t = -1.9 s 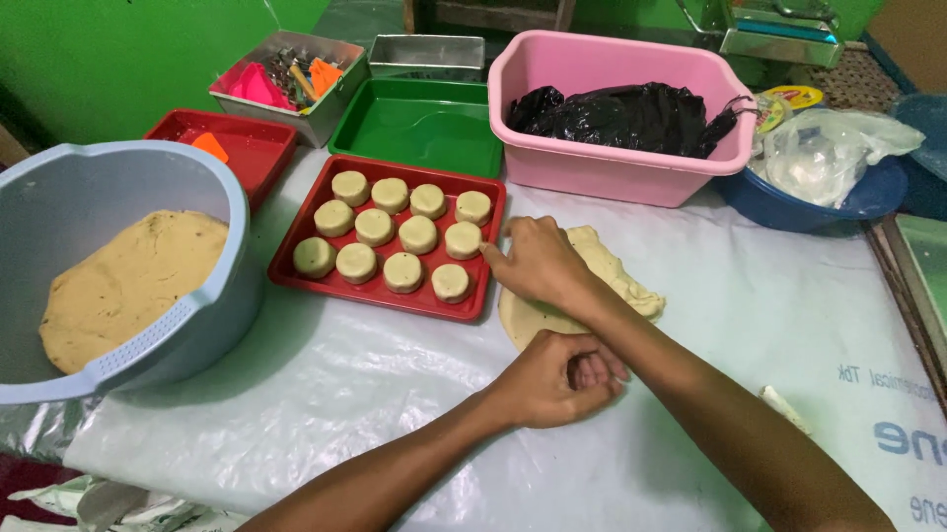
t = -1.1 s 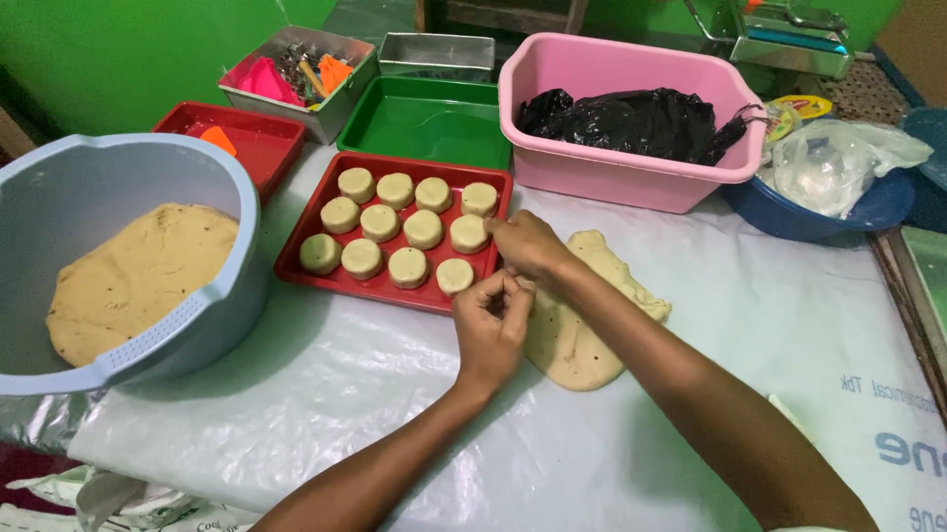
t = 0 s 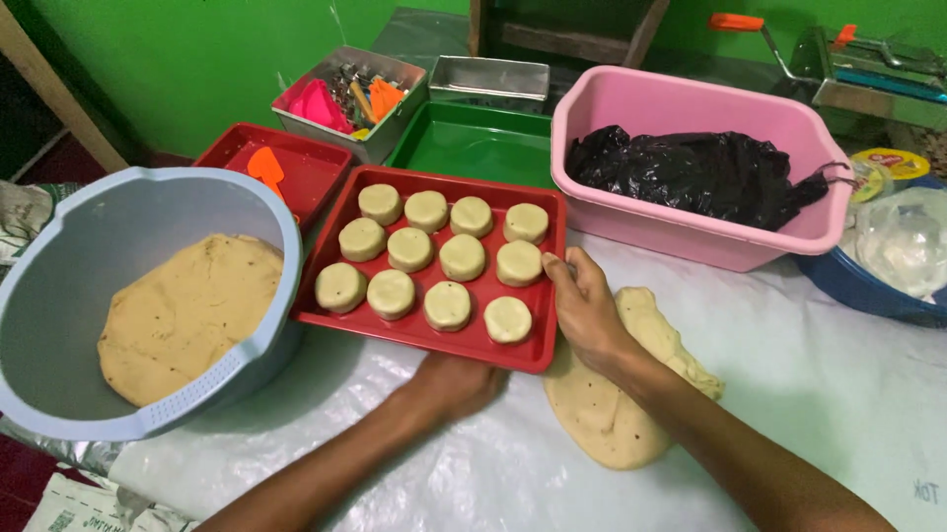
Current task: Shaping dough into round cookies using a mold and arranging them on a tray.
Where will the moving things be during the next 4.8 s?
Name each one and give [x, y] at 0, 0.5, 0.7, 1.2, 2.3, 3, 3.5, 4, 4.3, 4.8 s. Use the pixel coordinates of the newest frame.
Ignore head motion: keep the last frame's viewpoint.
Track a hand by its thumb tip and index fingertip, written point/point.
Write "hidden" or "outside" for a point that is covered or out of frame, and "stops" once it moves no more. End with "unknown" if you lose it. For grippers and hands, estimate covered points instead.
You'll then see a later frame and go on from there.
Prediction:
red tray of round cookies: [436, 263] [430, 261] [433, 244] [437, 246] [437, 226] [438, 217] [441, 198] [446, 179] [448, 179] [457, 180]
green plastic tray: [476, 151] [468, 154] [469, 149] hidden [420, 417] [420, 399] [420, 400] [421, 386] [421, 385] [427, 365]
left hand: [515, 383]/[513, 364] [485, 347]/[492, 322] [472, 349]/[481, 323] [458, 365]/[474, 326] [464, 515]/[463, 502] [447, 519]/[467, 498] [451, 520]/[464, 504] [450, 505]/[461, 486] [451, 503]/[457, 489] [443, 493]/[465, 471]
right hand: [541, 254]/[533, 273] [535, 251]/[530, 268] [541, 240]/[536, 255] [541, 236]/[538, 252] [528, 222]/[520, 237] [489, 276]/[516, 243] [483, 265]/[497, 260] [488, 242]/[501, 237] [492, 240]/[501, 237] [511, 274]/[513, 254]

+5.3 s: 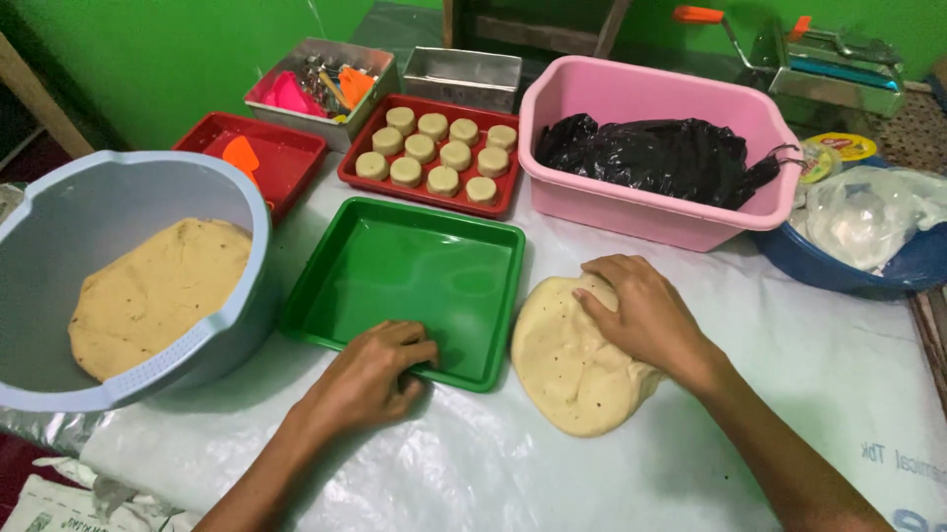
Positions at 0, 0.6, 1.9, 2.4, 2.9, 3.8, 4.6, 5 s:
green plastic tray: [407, 290] [421, 286] [416, 277] stops
large lump of dough: [583, 355] [591, 359] [618, 363] [629, 359] [618, 357] [635, 362] [645, 347] [631, 344]
left hand: [411, 385]/[434, 368] [539, 401]/[546, 366] [622, 314]/[585, 259] [635, 332]/[595, 273] [625, 317]/[600, 284] [645, 364]/[626, 313] [656, 311]/[618, 289] [561, 290]/[555, 260]
right hand: [589, 297]/[587, 274] [587, 292]/[600, 277] [613, 291]/[627, 285] [629, 275]/[640, 271] [630, 265]/[645, 264] [658, 367]/[655, 315] [658, 302]/[651, 288] [644, 321]/[671, 304]

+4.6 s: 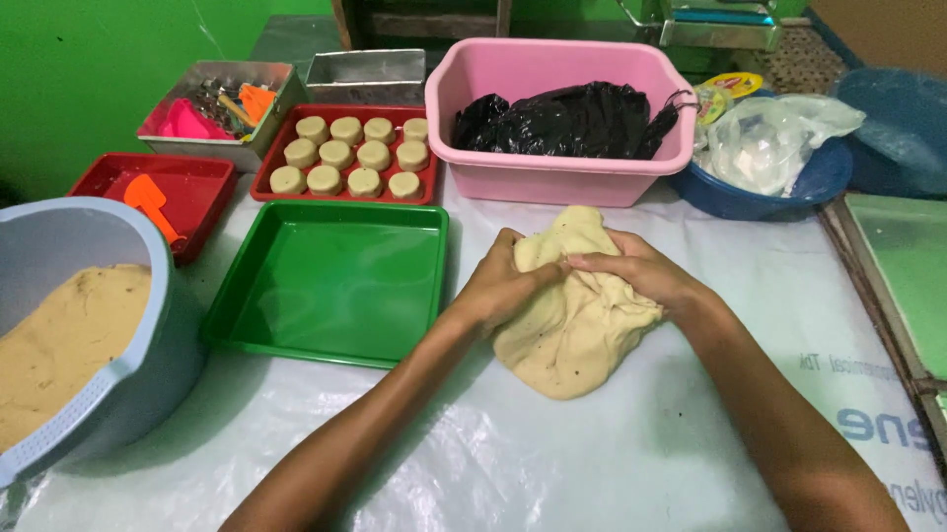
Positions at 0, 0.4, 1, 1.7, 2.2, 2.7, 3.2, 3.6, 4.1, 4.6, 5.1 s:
large lump of dough: [571, 307] [560, 308] [564, 311] [567, 320] [573, 323] [563, 318] stops
small piece of dough: hidden hidden hidden hidden hidden [619, 267] [621, 269] [617, 279] [668, 244] [645, 247] [678, 248]
left hand: [570, 271]/[537, 257] [484, 269]/[473, 241] [445, 274]/[455, 256] [623, 325]/[563, 216] [639, 291]/[603, 238] [606, 287]/[603, 279] [607, 292]/[583, 261] [608, 290]/[591, 272] [604, 279]/[599, 264] [600, 276]/[611, 256] [565, 256]/[602, 230]
right hand: [576, 262]/[570, 250] [567, 283]/[591, 262] [564, 233]/[579, 209] [572, 251]/[577, 232] [602, 258]/[603, 243] [601, 273]/[612, 255] [605, 284]/[602, 259] [609, 283]/[597, 269] [638, 245]/[637, 223] [649, 187]/[626, 226] [645, 238]/[637, 245]

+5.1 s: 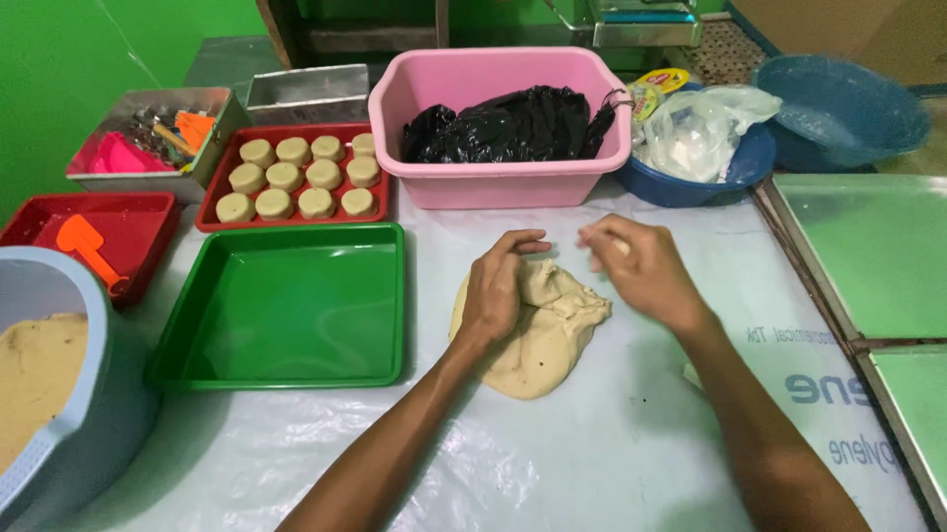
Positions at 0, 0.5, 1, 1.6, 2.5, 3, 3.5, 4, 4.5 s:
small piece of dough: [620, 247] [592, 260] [580, 269] [534, 255] [497, 284] [505, 273] stops
left hand: [515, 266]/[548, 236] [512, 242]/[540, 231] [526, 244]/[544, 244] [495, 230]/[525, 209] [530, 249]/[530, 303] [561, 284]/[543, 268] [539, 257]/[545, 272] [531, 253]/[543, 266] [531, 254]/[545, 269]
right hand: [588, 240]/[581, 247] [562, 245]/[557, 249] [549, 269]/[547, 265] [562, 202]/[532, 230] [571, 231]/[527, 216] [559, 236]/[525, 235] [554, 238]/[527, 235] stops

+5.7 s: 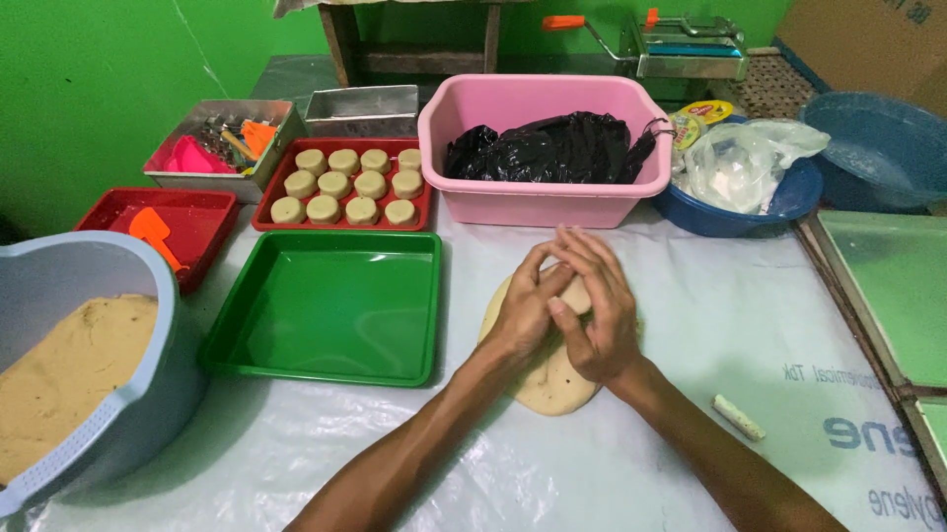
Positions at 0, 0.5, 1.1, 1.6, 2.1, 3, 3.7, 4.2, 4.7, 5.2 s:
small piece of dough: [574, 294] [598, 283] [551, 284] [541, 281] [543, 291] [591, 295] [569, 290] [553, 286] [533, 277] [530, 288]
left hand: [575, 272]/[578, 243] [528, 243]/[568, 235] [538, 247]/[550, 231] [593, 269]/[600, 258] [581, 261]/[571, 319] [514, 242]/[596, 262] [555, 265]/[587, 254] [535, 250]/[566, 238] [566, 263]/[574, 260] [558, 259]/[556, 312]
right hand: [550, 297]/[550, 247] [603, 241]/[572, 273] [545, 308]/[537, 263] [559, 306]/[589, 218] [581, 278]/[573, 242] [555, 286]/[563, 244] [599, 254]/[587, 318] [556, 305]/[541, 265] [568, 258]/[571, 226] [579, 299]/[575, 279]

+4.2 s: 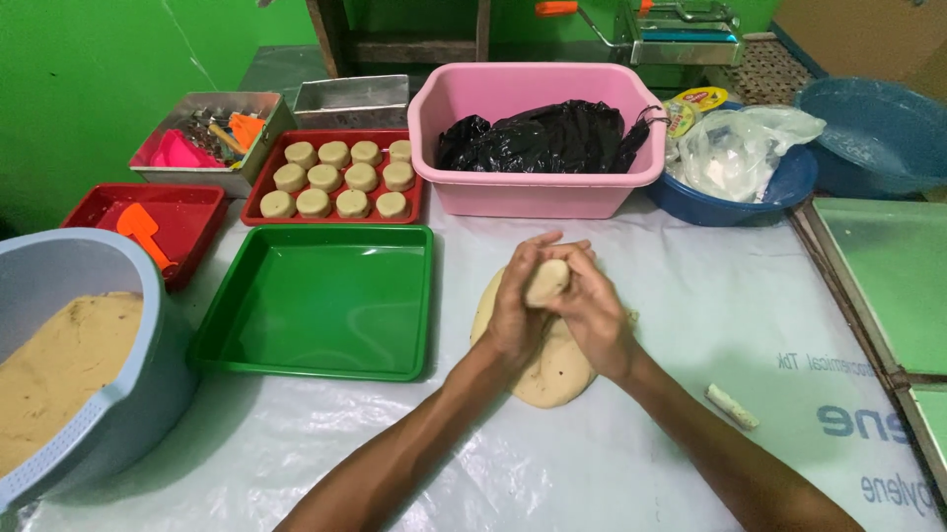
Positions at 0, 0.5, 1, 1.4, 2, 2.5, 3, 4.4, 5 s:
small piece of dough: [547, 281] [528, 272] [525, 283] [527, 284] [530, 280] [528, 277] [537, 278] hidden hidden
left hand: [528, 245]/[561, 232] [561, 257]/[569, 255] [553, 254]/[551, 307] [560, 259]/[558, 305] [564, 258]/[563, 293] [569, 260]/[571, 264] [550, 276]/[570, 258] [550, 287]/[564, 265] [543, 275]/[556, 265]
right hand: [550, 300]/[535, 260] [562, 253]/[565, 220] [575, 294]/[570, 274] [578, 289]/[569, 280] [592, 262]/[586, 259] [549, 296]/[540, 238] [569, 267]/[566, 227] [589, 257]/[572, 240] [582, 259]/[569, 241]

